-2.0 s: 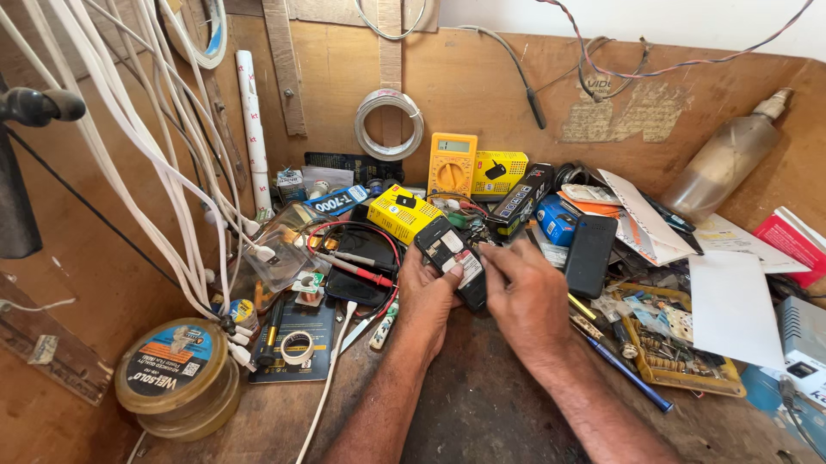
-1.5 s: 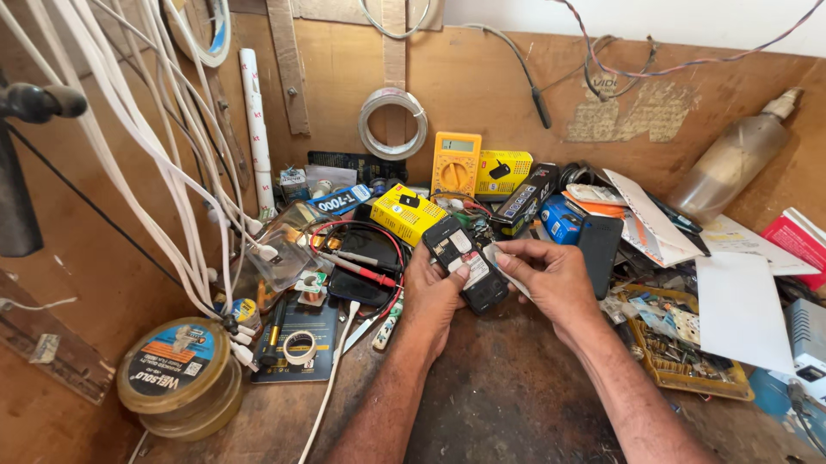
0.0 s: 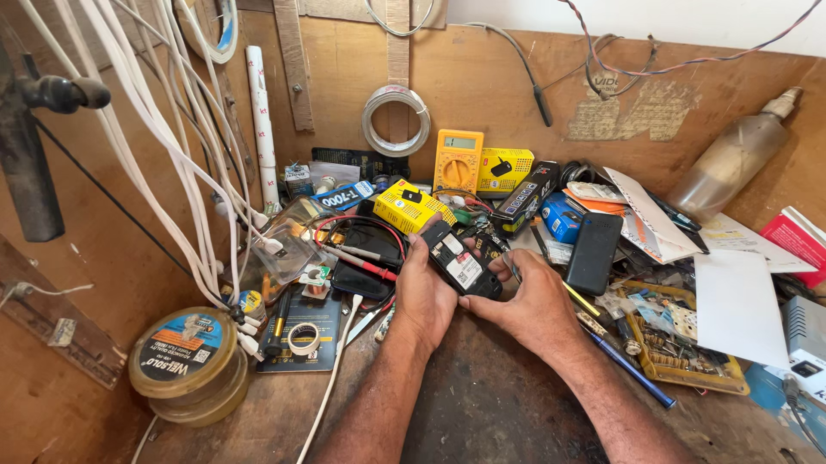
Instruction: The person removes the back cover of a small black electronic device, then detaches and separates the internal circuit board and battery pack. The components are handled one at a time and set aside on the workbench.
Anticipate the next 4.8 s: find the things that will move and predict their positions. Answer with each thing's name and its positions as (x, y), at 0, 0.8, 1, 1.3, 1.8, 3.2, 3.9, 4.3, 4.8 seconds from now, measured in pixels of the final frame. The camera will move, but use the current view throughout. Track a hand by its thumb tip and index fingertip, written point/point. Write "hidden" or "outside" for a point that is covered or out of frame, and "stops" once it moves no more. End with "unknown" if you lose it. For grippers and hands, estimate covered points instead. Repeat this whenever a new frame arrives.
black phone back cover: (461, 262) (460, 263) (461, 267) (468, 266) (494, 271) (458, 267) stops
phone circuit board with screen: (462, 264) (460, 265) (462, 268) (468, 266) (491, 271) (458, 264) stops
flat metal pry tool: (511, 267) (528, 264) (532, 264) (538, 264) (564, 258) (506, 271) (493, 257) (499, 260) (506, 263)
left hand: (407, 232)/(442, 211) (409, 233)/(444, 214) (412, 231)/(448, 215) (468, 253)/(467, 229) (466, 252)/(466, 239) (454, 264)/(430, 229) stops
right hand: (468, 308)/(499, 273) (466, 306)/(492, 271) (479, 285)/(495, 274) (487, 275)/(500, 271) (519, 249)/(523, 253) (499, 270)/(497, 252) (491, 274)/(489, 255) (495, 271)/(493, 256) (504, 261)/(502, 247)

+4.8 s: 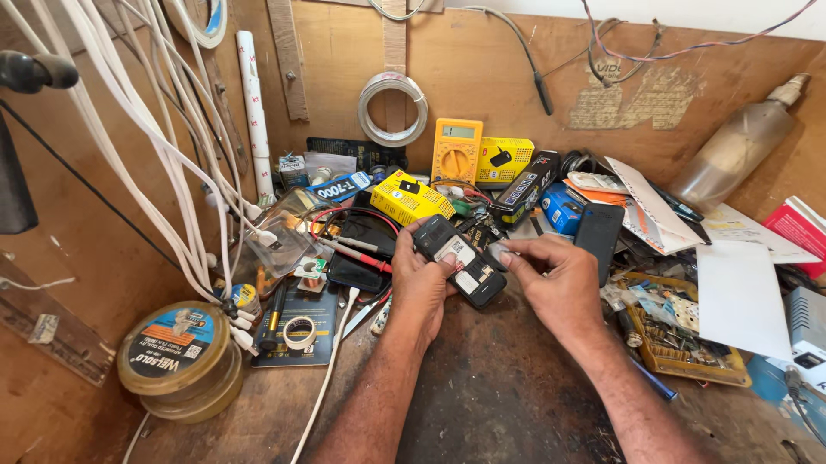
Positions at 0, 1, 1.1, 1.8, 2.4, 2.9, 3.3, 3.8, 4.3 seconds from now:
black phone back cover: (458, 262) (458, 264) (458, 264) (458, 264) (459, 264) (458, 261) (454, 259) (459, 252) (467, 239)
flat metal pry tool: (506, 256) (510, 279) (511, 280) (514, 266) (498, 282) (493, 278) (495, 275) (511, 268) (522, 264)
left hand: (453, 258)/(429, 221) (453, 261)/(432, 221) (452, 260)/(431, 221) (440, 242)/(434, 222) (417, 232)/(434, 218) (410, 226)/(434, 215) (410, 226)/(434, 215) (429, 229)/(437, 211) (421, 228)/(431, 210)
right hand: (504, 255)/(502, 240) (500, 265)/(496, 256) (499, 266)/(495, 256) (476, 277)/(495, 256) (474, 311)/(485, 293) (461, 305)/(485, 290) (462, 298)/(479, 300) (475, 280)/(486, 290) (480, 268)/(489, 274)

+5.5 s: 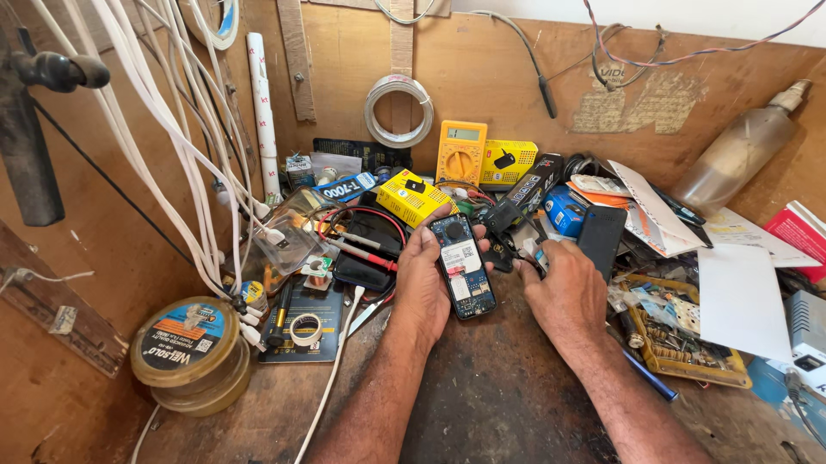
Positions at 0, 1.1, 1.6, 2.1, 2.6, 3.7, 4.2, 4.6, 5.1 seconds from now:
phone circuit board with screen: (462, 264) (475, 254) (479, 243) (460, 236) (461, 234) (466, 238) (466, 236) (456, 239) (507, 263)
black phone front housing: (462, 267) (475, 257) (479, 245) (460, 239) (461, 237) (466, 240) (466, 239) (456, 241) (507, 266)
flat metal pry tool: (537, 255) (527, 264) (535, 247) (510, 251) (499, 254) (501, 274) (503, 274) (547, 243) (565, 241)
left hand: (421, 224)/(450, 206) (452, 224)/(470, 220) (478, 268)/(465, 220) (449, 236)/(448, 216) (449, 237)/(446, 214) (454, 239)/(455, 218) (455, 239)/(452, 217) (450, 240)/(449, 218) (493, 264)/(487, 227)
right hand: (518, 266)/(540, 262) (495, 262)/(502, 279) (512, 241)/(510, 263) (513, 249)/(513, 236) (496, 259)/(497, 255) (472, 293)/(473, 269) (472, 291)/(473, 260) (526, 243)/(531, 238) (542, 230)/(538, 248)

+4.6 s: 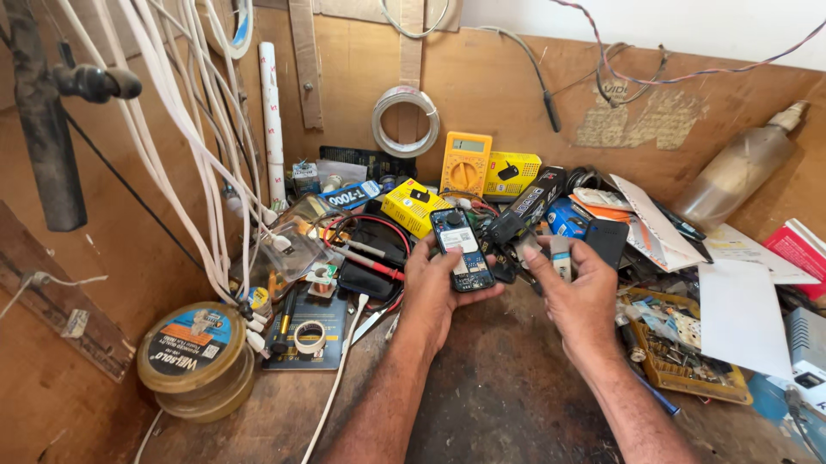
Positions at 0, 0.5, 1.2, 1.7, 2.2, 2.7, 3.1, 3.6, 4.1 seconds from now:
phone circuit board with screen: (462, 249) (512, 274) (507, 267) (504, 269) (504, 269) (506, 268) (505, 267) (506, 266) (504, 274)
black phone front housing: (462, 251) (512, 277) (507, 270) (504, 272) (504, 272) (506, 271) (505, 270) (506, 269) (504, 277)
flat metal pry tool: (552, 255) (570, 254) (566, 271) (563, 273) (563, 272) (564, 269) (564, 268) (564, 269) (575, 261)
left hand: (456, 250)/(455, 228) (498, 275)/(492, 238) (465, 246)/(471, 239) (468, 249)/(473, 243) (468, 247)/(472, 242) (466, 245)/(473, 234) (469, 245)/(474, 231) (460, 231)/(481, 230) (499, 284)/(499, 263)
right hand: (532, 254)/(536, 250) (547, 242)/(543, 259) (528, 252)/(546, 275) (524, 252)/(542, 272) (524, 252)/(544, 275) (529, 251)/(533, 264) (531, 252)/(532, 261) (534, 249)/(534, 261) (539, 252)/(538, 246)

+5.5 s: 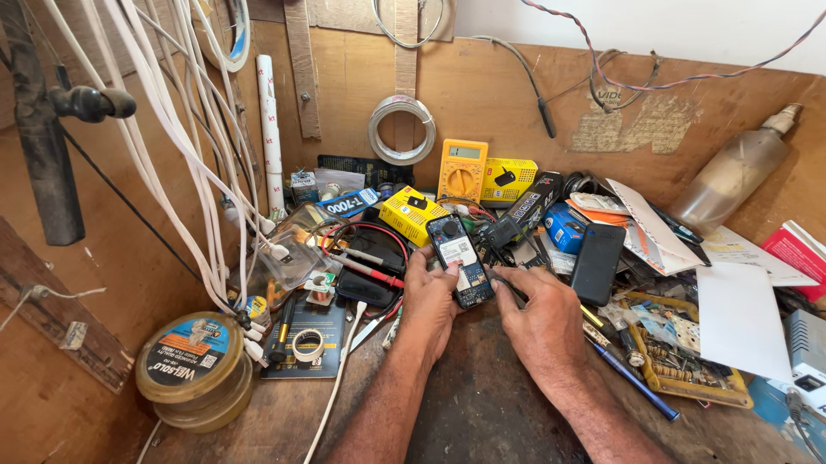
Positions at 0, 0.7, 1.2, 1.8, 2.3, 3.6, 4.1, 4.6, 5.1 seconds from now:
phone circuit board with screen: (460, 259) (460, 259) (465, 256) (465, 257) (477, 262) (497, 257) (532, 238) (518, 242) (490, 268)
black phone front housing: (460, 262) (460, 262) (465, 258) (460, 260) (465, 262) (471, 282) (457, 198) (453, 206) (433, 203)
flat metal pry tool: (506, 284) (512, 306) (517, 306) (512, 297) hidden hidden hidden hidden hidden
left hand: (454, 265)/(441, 243) (435, 253)/(452, 235) (443, 250)/(456, 224) (449, 242)/(451, 230) (470, 256)/(463, 230) (466, 259)/(469, 246) (461, 198)/(410, 185) (452, 211)/(445, 196) (463, 256)/(456, 236)
right hand: (496, 287)/(499, 270) (496, 285)/(492, 278) (508, 278)/(495, 272) (509, 278)/(522, 276) (481, 290)/(488, 261) (493, 280)/(509, 254) (523, 260)/(546, 238) (514, 267)/(531, 244) (521, 265)/(491, 273)

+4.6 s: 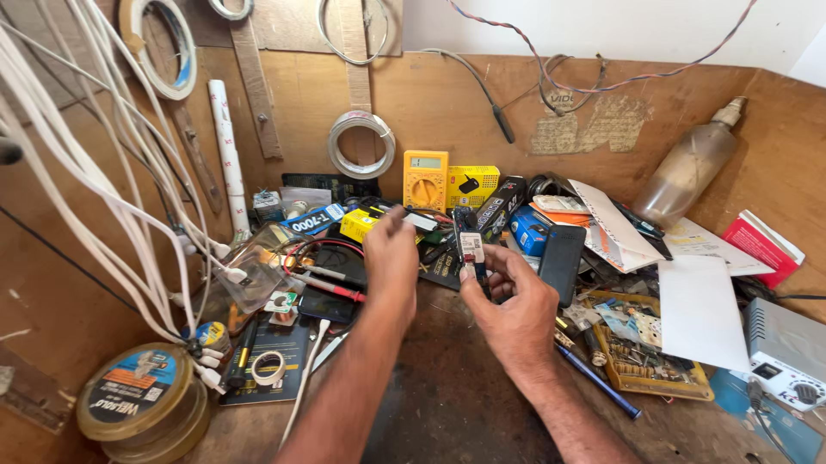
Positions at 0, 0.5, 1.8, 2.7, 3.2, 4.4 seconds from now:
phone circuit board with screen: (470, 249) (446, 277) (427, 273) (436, 267) (410, 272) (411, 280)
black phone front housing: (407, 217) (386, 216) stops
left hand: (408, 222)/(401, 207) (418, 267)/(413, 246) (408, 269)/(397, 244) (427, 287)/(421, 253) (432, 272)/(404, 253) (407, 272)/(422, 246)
right hand: (467, 274)/(483, 250) (474, 272)/(447, 281) (461, 281)/(446, 281) (463, 278)/(450, 272) (445, 293)/(442, 285) (472, 285)/(477, 276)

